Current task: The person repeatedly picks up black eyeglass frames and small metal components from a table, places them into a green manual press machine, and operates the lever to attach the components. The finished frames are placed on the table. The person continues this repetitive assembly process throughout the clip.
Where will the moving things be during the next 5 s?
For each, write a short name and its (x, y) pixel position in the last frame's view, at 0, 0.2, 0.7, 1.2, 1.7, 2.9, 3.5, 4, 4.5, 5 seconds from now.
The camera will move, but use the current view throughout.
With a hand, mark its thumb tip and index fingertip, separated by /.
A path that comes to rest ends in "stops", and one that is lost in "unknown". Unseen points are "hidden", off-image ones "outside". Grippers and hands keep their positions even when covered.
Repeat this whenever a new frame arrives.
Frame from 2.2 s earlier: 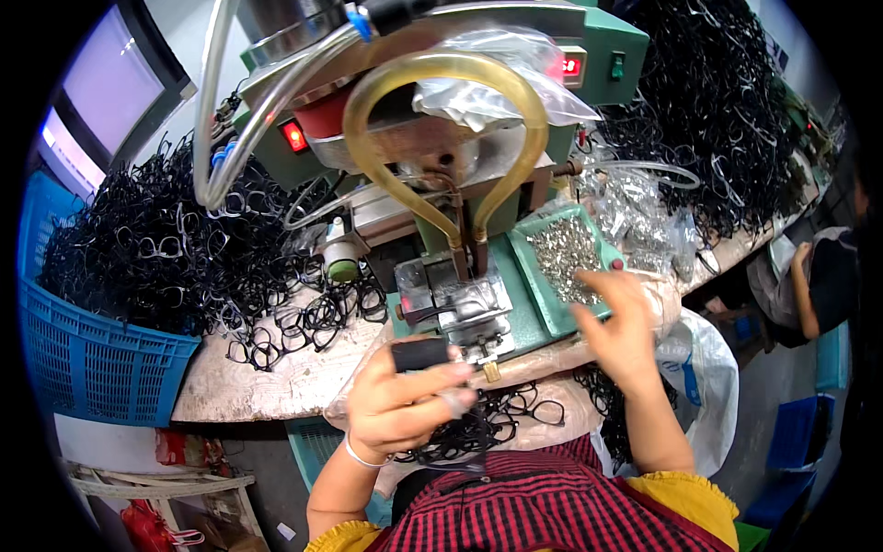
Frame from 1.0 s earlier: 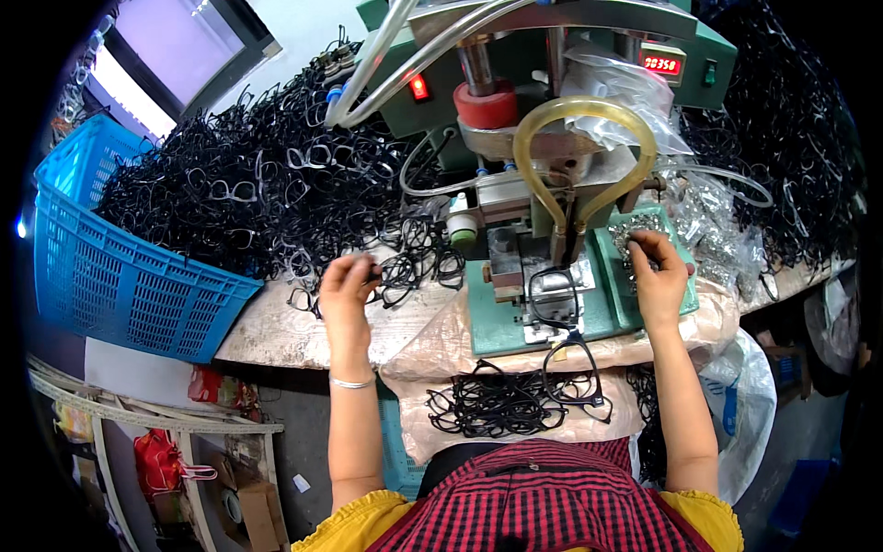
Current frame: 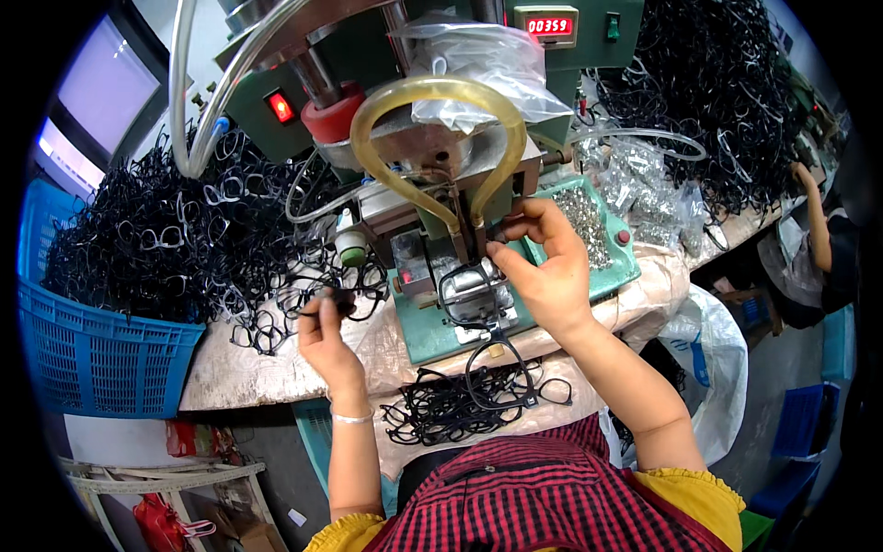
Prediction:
black eyeglass frame: (331, 287) (294, 278) (421, 313) (489, 334) (484, 334) (484, 334) hidden hidden hidden hidden
black eyeglass frame: hidden hidden hidden hidden hidden (316, 291) (487, 330) stops
left hand: (322, 300)/(324, 290) (301, 296)/(298, 271) (415, 332)/(419, 322) (481, 358)/(497, 344) (315, 272)/(323, 248) (307, 310)/(301, 295) (487, 352)/(495, 344) (479, 386)/(471, 372) (299, 289)/(294, 301) (295, 283)/(292, 276)
right hand: (494, 246)/(507, 211) (481, 254)/(497, 209) (491, 291)/(502, 214) (591, 265)/(600, 244) (571, 228)/(568, 219) (497, 249)/(500, 232) (595, 232)/(603, 204) (573, 232)/(578, 228) (569, 226)/(567, 216) (547, 260)/(547, 233)

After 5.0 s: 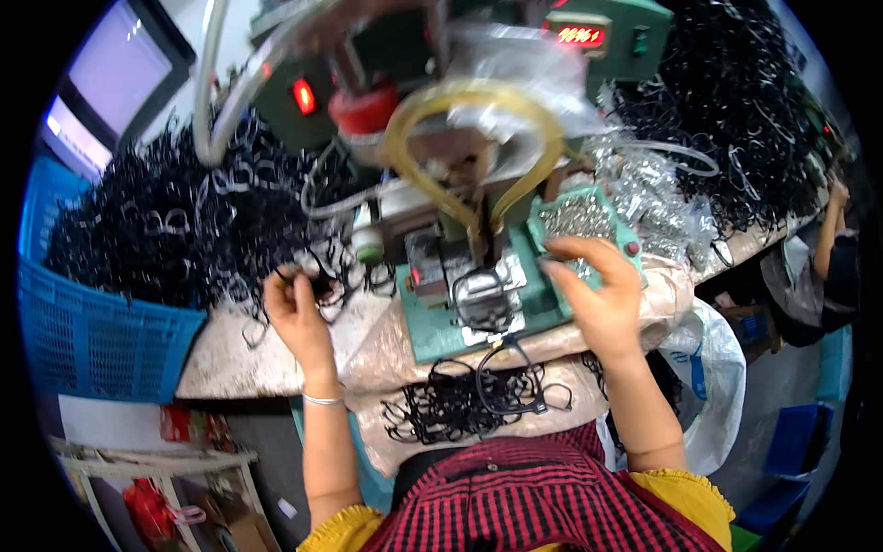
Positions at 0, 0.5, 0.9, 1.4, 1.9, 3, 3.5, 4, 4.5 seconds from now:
black eyeglass frame: (306, 287) (321, 274) (487, 340) (510, 337) (480, 334) hidden hidden hidden hidden
black eyeglass frame: hidden hidden hidden hidden hidden (325, 341) (501, 343) (501, 341) (491, 344)
left hand: (301, 278)/(298, 270) (329, 291)/(322, 270) (477, 359)/(494, 356) (479, 381)/(483, 365) (297, 285)/(300, 268) (326, 311)/(342, 282) (503, 357)/(513, 342) (489, 375)/(489, 357) (323, 320)/(320, 312)
right hand: (556, 267)/(557, 241) (489, 260)/(516, 201) (572, 238)/(581, 189) (580, 247)/(585, 238) (549, 225)/(547, 215) (495, 257)/(514, 213) (615, 216)/(613, 198) (590, 274)/(594, 272) (575, 246)/(577, 235)

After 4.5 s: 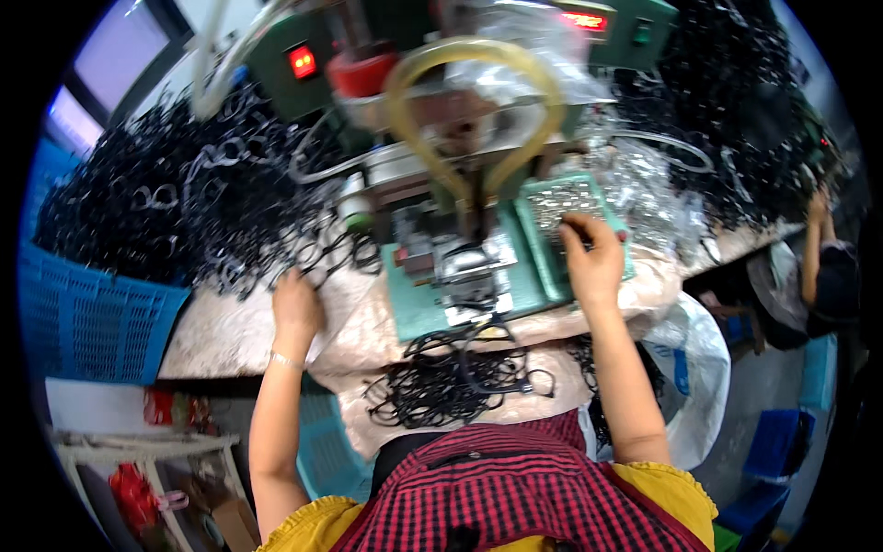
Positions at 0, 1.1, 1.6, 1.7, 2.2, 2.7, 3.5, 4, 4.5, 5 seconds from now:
black eyeglass frame: (315, 265) (342, 233) (490, 307) (488, 304) (486, 320) (486, 320) (486, 320) hidden hidden hidden
black eyeglass frame: hidden hidden hidden hidden hidden (308, 252) (306, 302) (332, 229) (494, 319) (489, 318)
left hand: (309, 296)/(307, 288) (307, 194)/(316, 245) (535, 348)/(501, 361) (533, 345)/(502, 359) (221, 362)/(206, 344) (307, 263)/(304, 259) (288, 303)/(295, 271) (357, 268)/(349, 255) (466, 343)/(492, 329) (432, 419)/(458, 401)
right hand: (569, 234)/(570, 223) (484, 237)/(496, 193) (602, 230)/(610, 206) (594, 252)/(596, 237) (589, 246)/(590, 240) (596, 260)/(597, 253) (488, 236)/(500, 204) (493, 259)/(511, 203) (594, 225)/(597, 223) (577, 239)/(581, 233)

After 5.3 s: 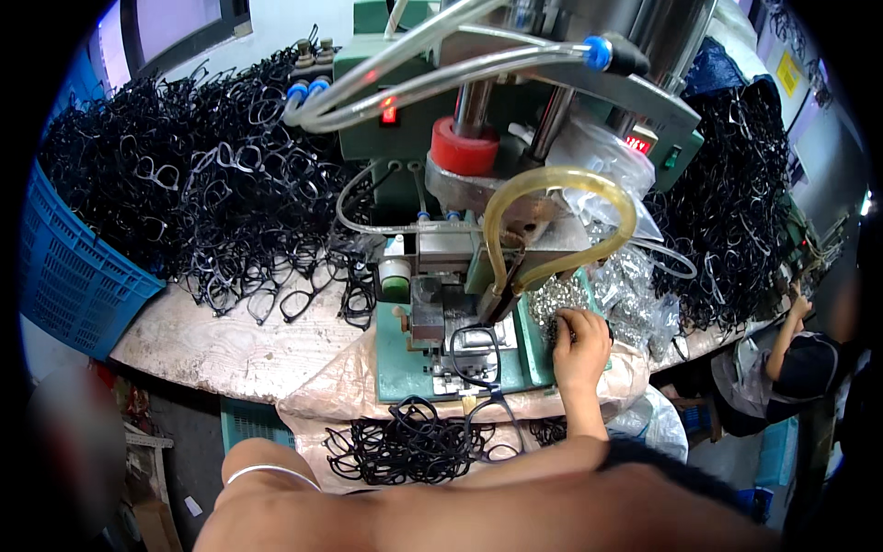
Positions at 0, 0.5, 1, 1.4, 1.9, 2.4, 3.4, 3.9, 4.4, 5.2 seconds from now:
black eyeglass frame: hidden hidden (299, 288) (388, 275) (493, 384) (493, 395) (493, 395) hidden hidden hidden
black eyeglass frame: hidden hidden hidden hidden hidden hidden (314, 327) (383, 289) (488, 380) (486, 393)
left hand: (510, 525)/(534, 508) (353, 526)/(388, 508) (296, 299)/(292, 300) (428, 295)/(384, 319) (523, 450)/(489, 440) (255, 400)/(252, 379) (303, 294)/(313, 316) (385, 293)/(370, 292) (522, 464)/(490, 438) (349, 257)/(341, 246)
right hand: (566, 321)/(565, 315) (575, 335)/(575, 328) (515, 317)/(526, 292) (495, 328)/(517, 281) (584, 343)/(594, 324) (569, 335)/(572, 331) (516, 316)/(524, 307) (494, 325)/(517, 286) (575, 345)/(588, 325) (551, 304)/(554, 298)

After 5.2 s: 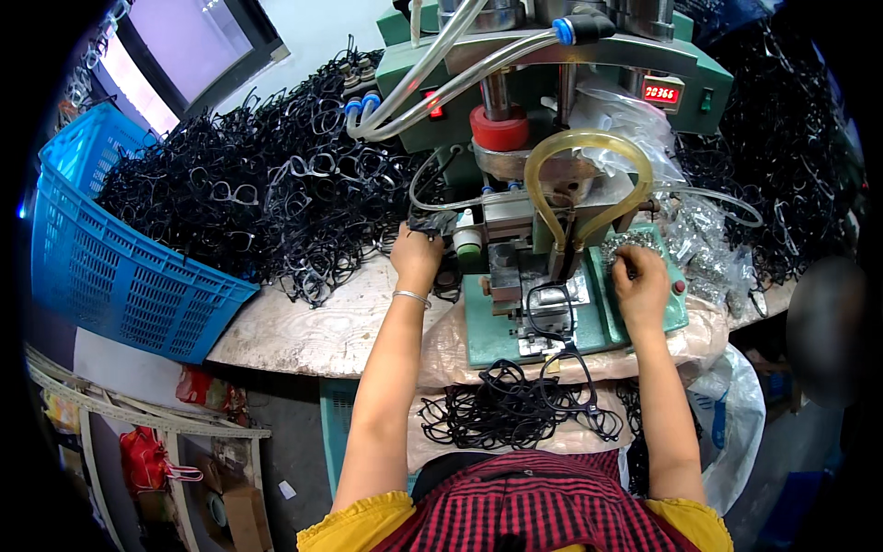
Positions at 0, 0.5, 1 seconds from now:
black eyeglass frame: hidden (332, 262) (421, 277)
left hand: (433, 239)/(425, 230) (339, 257)/(338, 257) (380, 281)/(392, 273)
right hand: (624, 264)/(627, 257) (655, 319)/(655, 308) (571, 277)/(577, 258)

